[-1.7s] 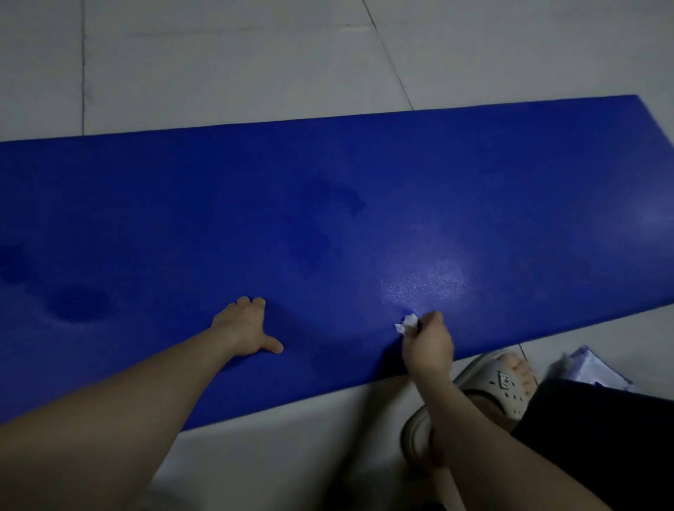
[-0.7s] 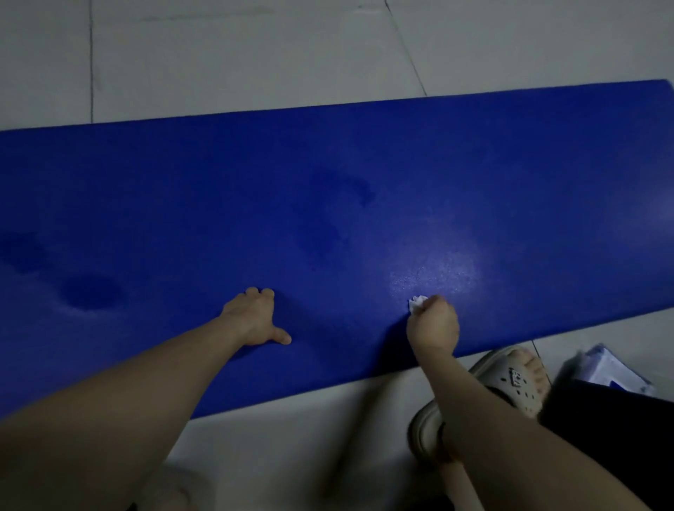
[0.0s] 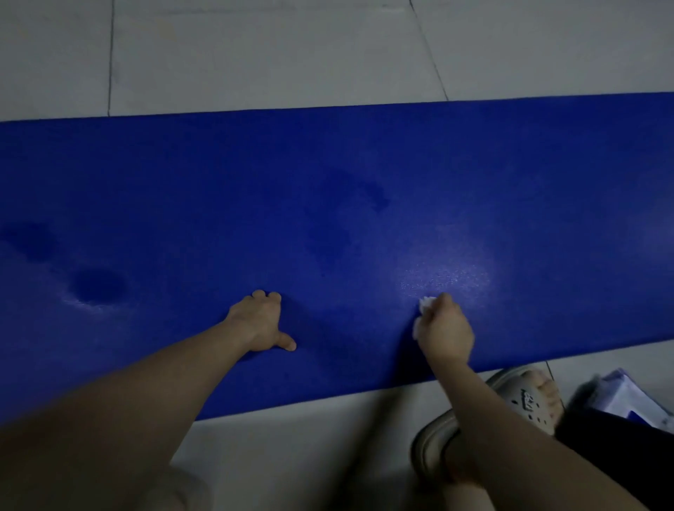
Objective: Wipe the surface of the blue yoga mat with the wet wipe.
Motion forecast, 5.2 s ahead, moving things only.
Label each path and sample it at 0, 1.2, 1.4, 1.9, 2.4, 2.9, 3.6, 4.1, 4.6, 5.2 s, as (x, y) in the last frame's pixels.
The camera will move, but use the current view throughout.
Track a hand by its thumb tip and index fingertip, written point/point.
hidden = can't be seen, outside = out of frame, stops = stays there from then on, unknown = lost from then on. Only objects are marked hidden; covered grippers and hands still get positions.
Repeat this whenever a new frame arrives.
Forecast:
crumpled white wet wipe: (425, 307) (389, 273) (330, 276) (435, 265) (334, 251) (389, 248) (305, 249) (422, 229) (289, 241) (396, 210)
left hand: (299, 346)/(276, 301) (300, 345)/(278, 301) (300, 345)/(276, 303) (277, 316)/(257, 287) (272, 312)/(252, 227) stops
right hand: (426, 308)/(431, 311) (392, 285)/(391, 277) (337, 281)/(336, 277) (443, 276)/(441, 271) (341, 254)/(340, 257) (397, 259)/(398, 249) (307, 250)/(311, 252) (423, 235)/(427, 234) (297, 251)/(297, 237) (401, 224)/(398, 212)

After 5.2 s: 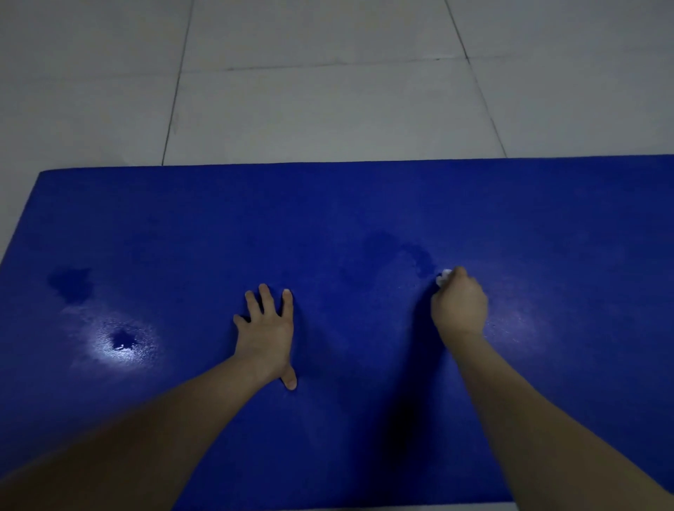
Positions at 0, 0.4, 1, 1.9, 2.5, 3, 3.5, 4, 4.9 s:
crumpled white wet wipe: (443, 278) (324, 284) (450, 258) (425, 265) (442, 244) (331, 237) (418, 241) (331, 235) (315, 222)
left hand: (296, 385)/(285, 286) (297, 384)/(283, 287) (296, 384)/(283, 287) (297, 336)/(280, 249) (298, 336)/(282, 249) (298, 336)/(281, 250) (297, 337)/(281, 250) (298, 335)/(281, 249) (282, 300)/(266, 218)
right hand: (448, 295)/(445, 281) (335, 291)/(329, 282) (453, 273)/(455, 263) (440, 250)/(445, 251) (446, 254)/(442, 256) (346, 254)/(339, 252) (434, 238)/(440, 238) (329, 243)/(341, 232) (325, 223)/(325, 222)

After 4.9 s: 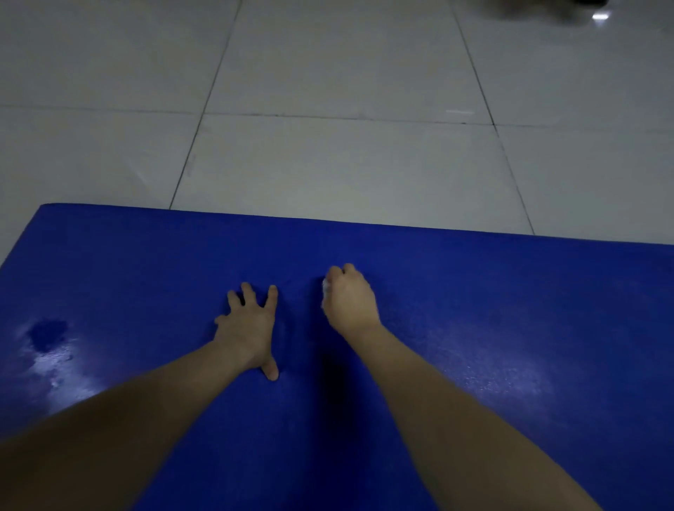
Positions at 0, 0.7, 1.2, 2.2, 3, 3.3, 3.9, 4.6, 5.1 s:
crumpled white wet wipe: (325, 289) (346, 269) (444, 269) (429, 251) (448, 251) (367, 235) (287, 232) (328, 228) (280, 223)
left hand: (280, 378)/(273, 279) (281, 378)/(274, 280) (278, 348)/(274, 281) (282, 280)/(271, 247) (280, 280)/(270, 247) (280, 280)/(269, 248) (279, 278)/(267, 253) (317, 230)/(321, 235) (275, 225)/(275, 229)
right hand: (336, 290)/(336, 289) (346, 273)/(359, 263) (452, 269)/(456, 276) (430, 250)/(443, 253) (454, 252)/(462, 255) (377, 235)/(380, 234) (320, 251)/(347, 246) (326, 306)/(368, 290) (327, 305)/(369, 294)

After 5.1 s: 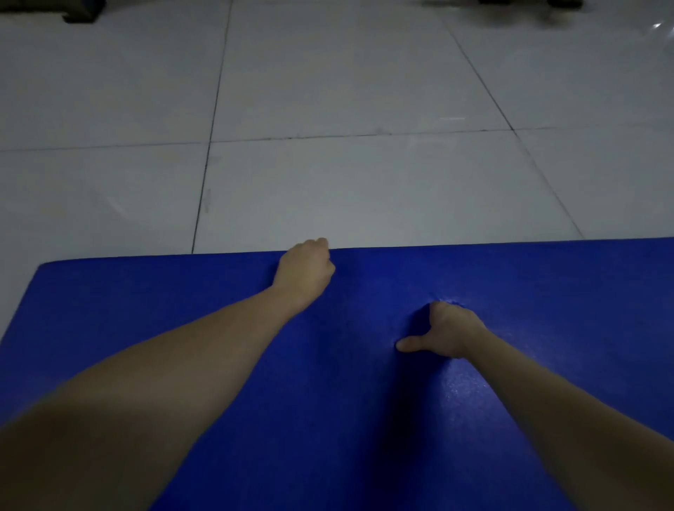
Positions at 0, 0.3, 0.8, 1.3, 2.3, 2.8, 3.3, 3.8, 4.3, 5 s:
crumpled white wet wipe: (323, 257) (290, 258) (395, 288) (303, 284) (297, 309) (405, 330) (303, 335) (425, 359) (318, 367) (350, 393)
left hand: (318, 260)/(318, 264) (283, 261)/(287, 266) (388, 278)/(380, 286) (298, 282)/(292, 287) (293, 303)/(285, 316) (392, 320)/(386, 326) (299, 331)/(290, 343) (411, 351)/(404, 357) (312, 361)/(309, 375) (337, 391)/(333, 402)
right hand: (394, 346)/(433, 326) (393, 345)/(429, 323) (395, 345)/(429, 326) (393, 345)/(429, 325) (392, 359)/(426, 322) (476, 454)/(487, 374) (470, 450)/(484, 375) (470, 454)/(485, 392) stops

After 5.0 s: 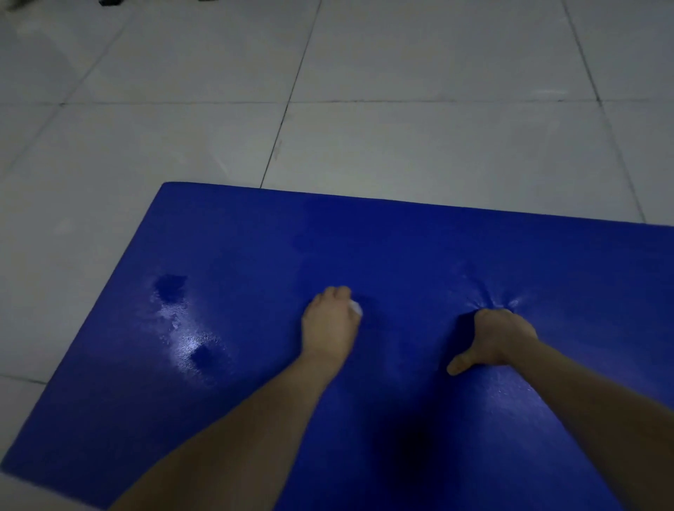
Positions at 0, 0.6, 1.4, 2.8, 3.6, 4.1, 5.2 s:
crumpled white wet wipe: (356, 309) (450, 348) (374, 334) (422, 389) (452, 417) (310, 388) (313, 412)
left hand: (345, 304)/(341, 311) (443, 343)/(437, 338) (369, 327)/(363, 336) (410, 396)/(401, 398) (444, 405)/(430, 405) (304, 380)/(295, 390) (303, 401)/(294, 413)
right hand: (444, 373)/(479, 335) (452, 362)/(479, 334) (445, 373)/(478, 333) (446, 502)/(500, 434) (436, 507)/(482, 445) (434, 502)/(490, 440) (437, 498)/(484, 441)

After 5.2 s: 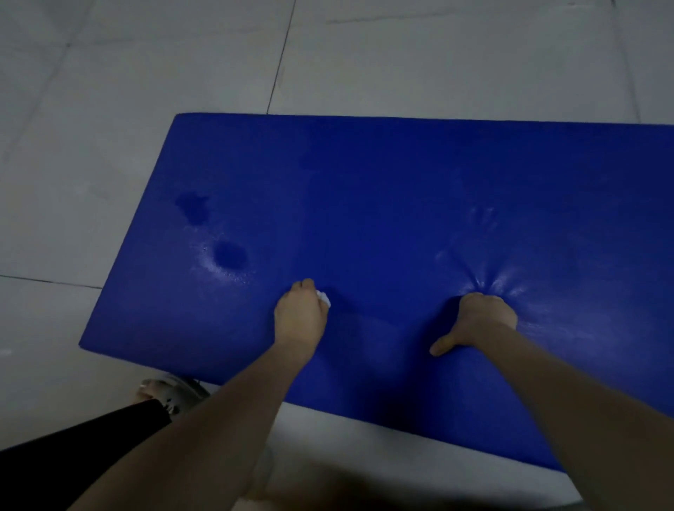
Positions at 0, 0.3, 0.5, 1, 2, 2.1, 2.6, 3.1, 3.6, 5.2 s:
crumpled white wet wipe: (323, 299) (408, 321) (379, 319) (311, 313) (298, 329) (299, 329) (358, 338) (387, 364) (326, 351) (364, 407)
left hand: (315, 290)/(308, 300) (403, 315)/(394, 319) (433, 345)/(423, 337) (303, 303)/(299, 315) (292, 320)/(284, 329) (290, 321)/(283, 333) (354, 328)/(348, 350) (380, 352)/(376, 352) (326, 351)/(316, 354) (362, 402)/(357, 403)
right hand: (424, 351)/(467, 315) (428, 352)/(469, 316) (445, 342)/(472, 317) (427, 355)/(467, 322) (431, 359)/(481, 307) (433, 383)/(485, 317) (435, 393)/(482, 335) stops

